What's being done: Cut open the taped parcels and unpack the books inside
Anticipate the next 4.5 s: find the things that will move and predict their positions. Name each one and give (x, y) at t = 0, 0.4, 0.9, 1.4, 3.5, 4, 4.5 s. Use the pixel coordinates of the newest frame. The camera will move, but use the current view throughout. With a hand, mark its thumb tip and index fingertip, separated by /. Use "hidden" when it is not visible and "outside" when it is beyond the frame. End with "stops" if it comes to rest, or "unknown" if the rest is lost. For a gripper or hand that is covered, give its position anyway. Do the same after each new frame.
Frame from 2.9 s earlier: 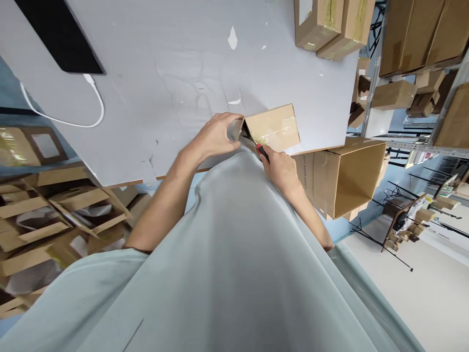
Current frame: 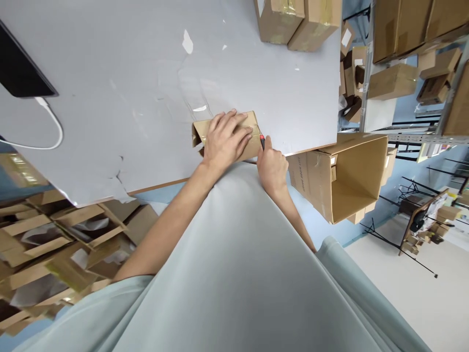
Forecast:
small cardboard parcel containing a book: (227, 137) (230, 138) (229, 138) (228, 138) hidden (182, 142) (185, 142)
red and black utility knife: (262, 141) (267, 162) (266, 155) (260, 143) (264, 131) hidden hidden
right hand: (260, 150)/(268, 138) (268, 165)/(272, 162) (266, 155)/(268, 148) (262, 149)/(265, 140) (265, 138)/(267, 131) (227, 131)/(225, 112) (213, 138)/(202, 122)

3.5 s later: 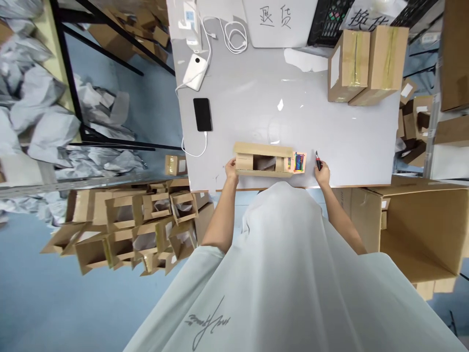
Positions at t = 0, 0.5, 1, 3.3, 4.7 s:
small cardboard parcel containing a book: hidden (263, 162) (265, 163) (240, 151) (242, 154)
right hand: (317, 167)/(319, 162) (292, 159)/(294, 145) (282, 162)/(278, 151) (289, 157)/(297, 151) (331, 171)/(328, 166)

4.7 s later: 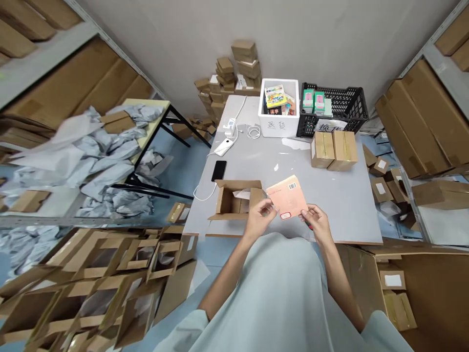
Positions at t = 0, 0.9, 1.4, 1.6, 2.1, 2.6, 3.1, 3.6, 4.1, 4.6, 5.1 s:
small peach-colored book: (287, 198) (294, 206) (295, 189) (302, 194) (305, 195) (305, 195) (306, 204) (304, 202) (300, 205) (294, 204) (294, 213)
left hand: (279, 207)/(277, 206) (282, 209)/(278, 202) (297, 212)/(292, 197) (290, 204)/(284, 191) (291, 204)/(288, 203) (301, 217)/(303, 218) (290, 209)/(289, 206) (298, 213)/(292, 203) (303, 218)/(294, 207) (278, 206)/(283, 198) (292, 223)/(291, 212)
right hand: (300, 211)/(300, 209) (307, 205)/(309, 190) (294, 203)/(292, 197) (310, 198)/(304, 197) (314, 197)/(310, 191) (301, 210)/(298, 212) (320, 209)/(314, 217) (315, 209)/(303, 208) (305, 213)/(296, 206) (315, 207)/(303, 204) (296, 217)/(294, 207)

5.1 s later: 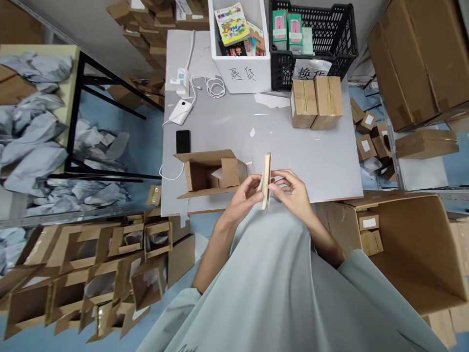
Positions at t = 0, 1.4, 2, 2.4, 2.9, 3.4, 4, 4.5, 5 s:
small peach-colored book: (267, 181) (261, 170) (269, 172) (260, 175) (270, 172) (269, 185) (268, 178) (265, 164) (257, 167)
left hand: (263, 193)/(264, 181) (243, 179)/(248, 173) (265, 182)/(261, 181) (241, 187)/(246, 175) (244, 187)/(254, 176) (248, 185)/(252, 186) (247, 181)/(249, 173) (244, 166)/(246, 172) (246, 171)/(248, 161)
right hand: (267, 186)/(266, 175) (287, 170)/(284, 171) (276, 176)/(277, 171) (289, 174)/(283, 171) (283, 180)/(277, 167) (282, 185)/(280, 192) (284, 172)/(277, 170) (282, 163)/(275, 174) (263, 167)/(262, 161)

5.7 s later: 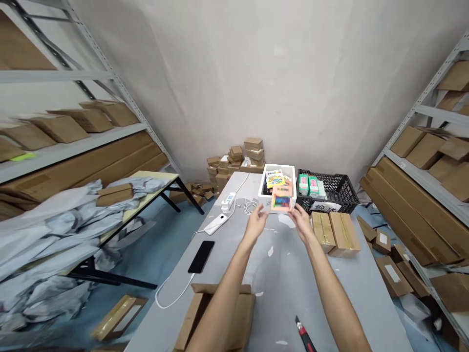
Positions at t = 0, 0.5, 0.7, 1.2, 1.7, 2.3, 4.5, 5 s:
small cardboard parcel containing a book: (217, 319) (217, 319) (217, 319) (230, 321) outside outside hidden hidden
small peach-colored book: (281, 198) (286, 190) (286, 190) hidden hidden hidden hidden hidden
left hand: (271, 212)/(268, 206) (244, 292)/(245, 288) (214, 321)/(213, 316) (195, 331)/(194, 331) outside unknown
right hand: (289, 208)/(292, 205) (284, 284)/(285, 283) (269, 330)/(271, 324) (247, 338)/(257, 322) outside outside unknown

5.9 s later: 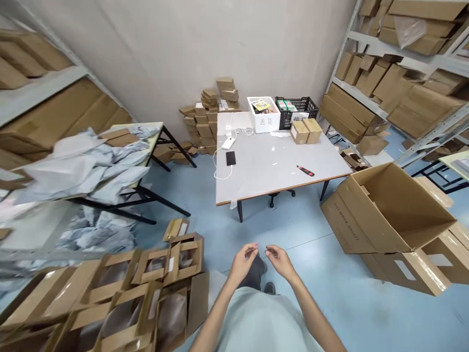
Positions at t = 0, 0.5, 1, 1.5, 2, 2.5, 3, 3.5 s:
cardboard parcel with yellow tape: (312, 130) (312, 130) (312, 130) (312, 130) (307, 125) (318, 148) (281, 155) (274, 166)
left hand: (257, 249)/(256, 251) (285, 175)/(282, 180) (296, 143)/(294, 149) (309, 129)/(308, 133) (311, 140)/(310, 144) (290, 148)/(290, 153) (256, 154)/(256, 159) (258, 168)/(259, 172)
right hand: (262, 251)/(262, 249) (299, 180)/(298, 182) (310, 152)/(313, 151) (301, 131)/(310, 128) (303, 135)/(310, 131) (315, 155)/(325, 151) (289, 167)/(291, 156) (291, 172)/(288, 162)

